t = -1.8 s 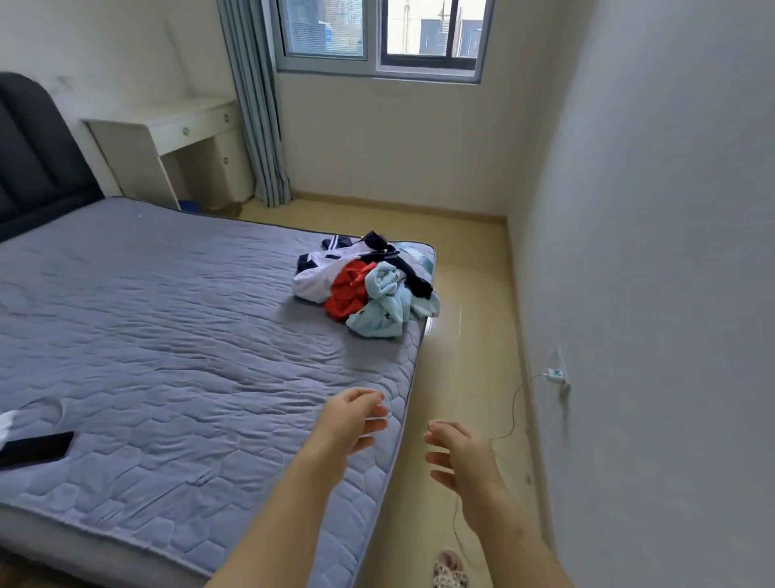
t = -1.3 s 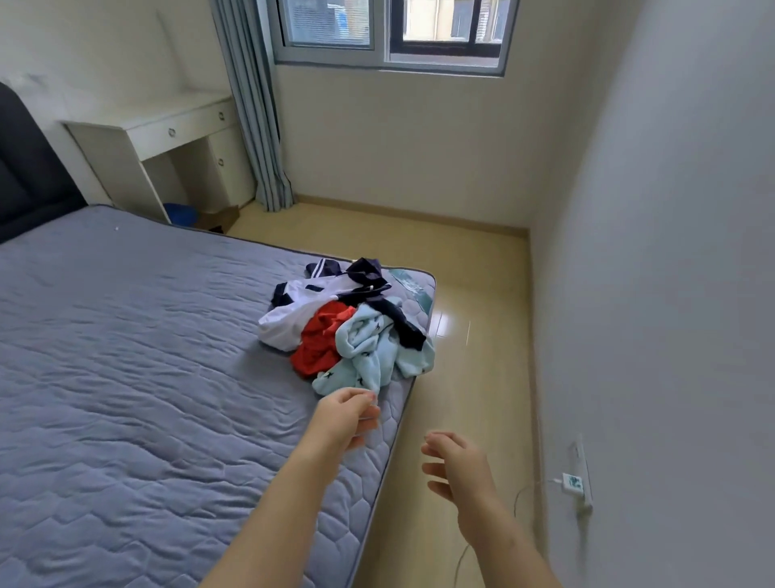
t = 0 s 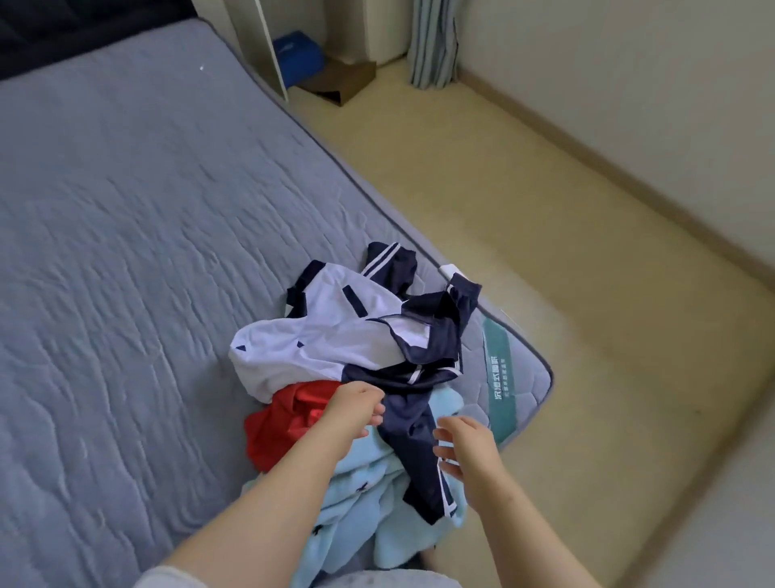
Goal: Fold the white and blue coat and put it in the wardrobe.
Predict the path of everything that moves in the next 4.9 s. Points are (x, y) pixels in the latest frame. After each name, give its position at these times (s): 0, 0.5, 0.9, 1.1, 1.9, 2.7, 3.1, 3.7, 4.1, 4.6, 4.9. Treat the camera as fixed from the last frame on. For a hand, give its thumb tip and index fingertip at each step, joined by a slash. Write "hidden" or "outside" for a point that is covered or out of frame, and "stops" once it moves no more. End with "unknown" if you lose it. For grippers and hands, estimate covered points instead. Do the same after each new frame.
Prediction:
white and navy zip-up coat: (357, 333) (363, 336) (351, 332) (340, 334) (187, 489) (221, 498) (190, 483) (114, 530) outside outside outside
left hand: (378, 393)/(383, 395) (430, 362)/(413, 344) (360, 352)/(352, 345) (302, 383)/(292, 375) outside (43, 540)/(47, 544) outside outside unknown
right hand: (440, 426)/(441, 427) (459, 403)/(455, 403) (424, 392)/(421, 390) (374, 401)/(368, 401) outside (20, 553)/outside outside outside unknown

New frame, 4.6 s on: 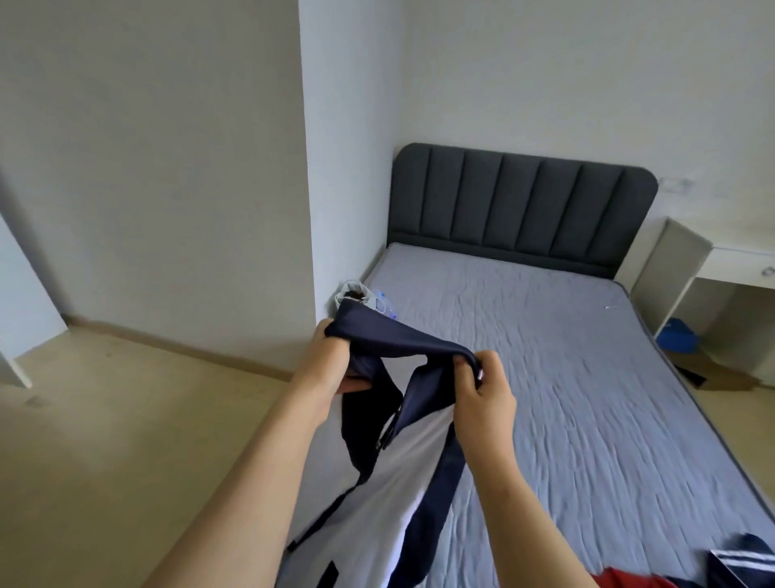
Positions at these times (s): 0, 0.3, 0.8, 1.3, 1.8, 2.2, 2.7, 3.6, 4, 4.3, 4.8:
white and navy zip-up coat: (390, 467) (406, 490) (451, 503) (435, 508) (430, 492) (441, 528) (423, 542) (355, 561) (407, 451) (402, 479) (402, 479)
left hand: (350, 328)/(364, 328) (378, 418)/(368, 374) (412, 386)/(410, 409) (419, 388)/(406, 372) (407, 363)/(396, 371) (424, 422)/(410, 410) (373, 450)/(369, 456) (327, 398)/(326, 412) (402, 326)/(393, 315) (389, 405)/(389, 401) (328, 526)/(324, 512)
right hand: (463, 355)/(462, 377) (468, 371)/(477, 394) (532, 395)/(538, 417) (508, 434)/(518, 419) (514, 399)/(543, 427) (509, 443)/(524, 454) (502, 489)/(521, 510) (473, 462)/(478, 493) (486, 353)/(489, 353) (444, 415)/(462, 413) (388, 558)/(406, 546)

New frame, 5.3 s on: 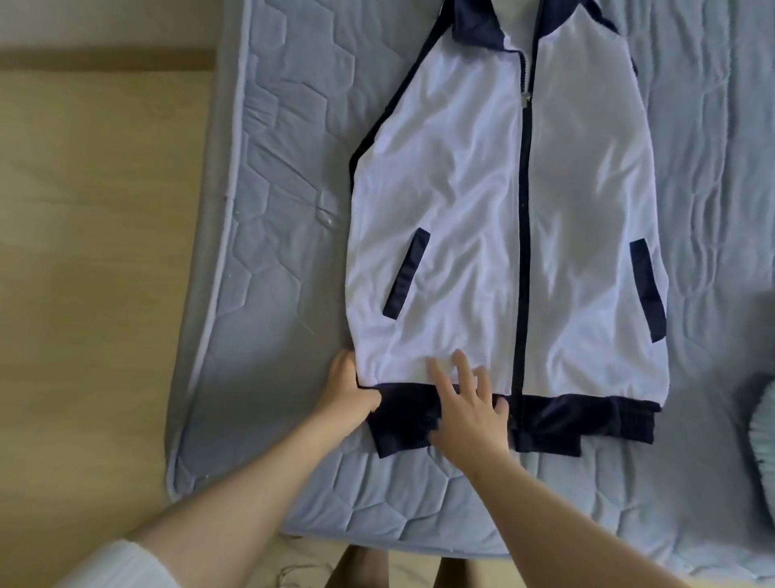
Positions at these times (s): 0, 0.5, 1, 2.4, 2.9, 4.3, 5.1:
white and navy zip-up coat: (506, 236) (504, 240) (519, 228) (509, 191) (536, 216) (465, 323) (461, 325)
left hand: (370, 400)/(375, 367) (391, 375)/(349, 324) (227, 283)/(227, 269) outside (461, 99)/(456, 72) (293, 458)/(290, 442) (328, 257)/(335, 273)
right hand: (433, 424)/(431, 353) (485, 386)/(463, 348) (508, 396)/(491, 363) (435, 261)/(433, 241) (524, 311)/(521, 288) (373, 519)/(361, 486) (394, 247)/(402, 216)

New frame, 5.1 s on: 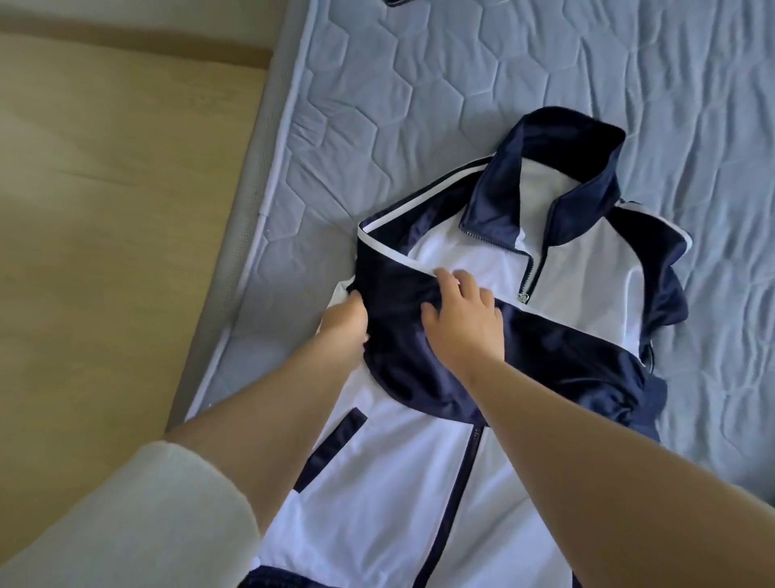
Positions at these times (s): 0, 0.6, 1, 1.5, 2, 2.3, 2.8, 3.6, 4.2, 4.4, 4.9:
white and navy zip-up coat: (484, 388) (468, 363) (465, 369) (447, 360) (453, 352) (448, 356) (477, 360) (453, 370) (508, 393) (495, 394) (508, 441)
left hand: (355, 290)/(357, 305) (327, 266)/(334, 257) (366, 242)/(338, 196) (286, 220)/(275, 192) (455, 290)/(456, 232) (543, 345)/(569, 308) (578, 318)/(561, 296) (485, 312)/(473, 295) (524, 207)/(549, 154) (519, 269)/(513, 232) (556, 162)/(590, 162)
right hand: (427, 297)/(439, 263) (464, 255)/(473, 247) (493, 306)/(504, 268) (504, 306)/(511, 266) (581, 302)/(597, 259) (619, 382)/(636, 376) outside (595, 379)/(590, 371) outside outside (649, 339)/(554, 357)

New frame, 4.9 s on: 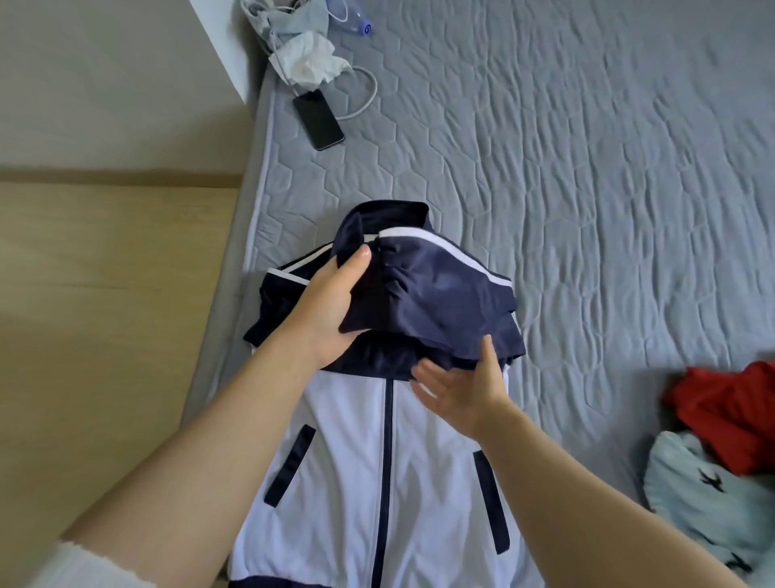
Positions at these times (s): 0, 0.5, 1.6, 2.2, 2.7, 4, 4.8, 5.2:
white and navy zip-up coat: (385, 394) (390, 389) (388, 384) (386, 396) (388, 396) (383, 405) (383, 404) (379, 411)
left hand: (370, 247)/(387, 245) (323, 292)/(313, 299) (396, 356)/(394, 322) (340, 387)/(344, 351) (349, 570)/(351, 560) (288, 560)/(307, 548) (304, 554)/(298, 540) (314, 565)/(295, 569)
right hand: (475, 332)/(439, 358) (485, 371)/(480, 351) (519, 370)/(508, 364) (498, 412)/(514, 395) (390, 549)/(392, 518) outside/(392, 569) (368, 582)/(387, 552) outside/(388, 548)

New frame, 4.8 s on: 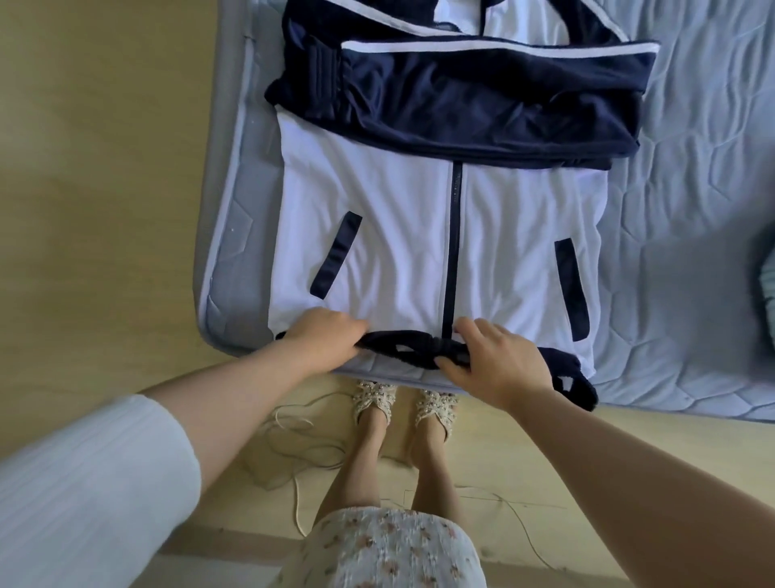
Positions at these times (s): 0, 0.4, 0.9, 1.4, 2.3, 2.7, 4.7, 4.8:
white and navy zip-up coat: (451, 182) (454, 175) (454, 174) (455, 170) (439, 249) (464, 159) (455, 203) (462, 197)
left hand: (361, 338)/(353, 329) (382, 334)/(359, 341) (356, 358)/(373, 318) (370, 342)/(342, 341) (339, 254)/(347, 206) (362, 69)/outside (332, 224)/(316, 224) (331, 220)/(317, 223)
right hand: (440, 355)/(458, 333) (435, 378)/(462, 324) (482, 347)/(477, 347) (504, 345)/(491, 338) (547, 253)/(521, 228) (552, 85)/outside unknown

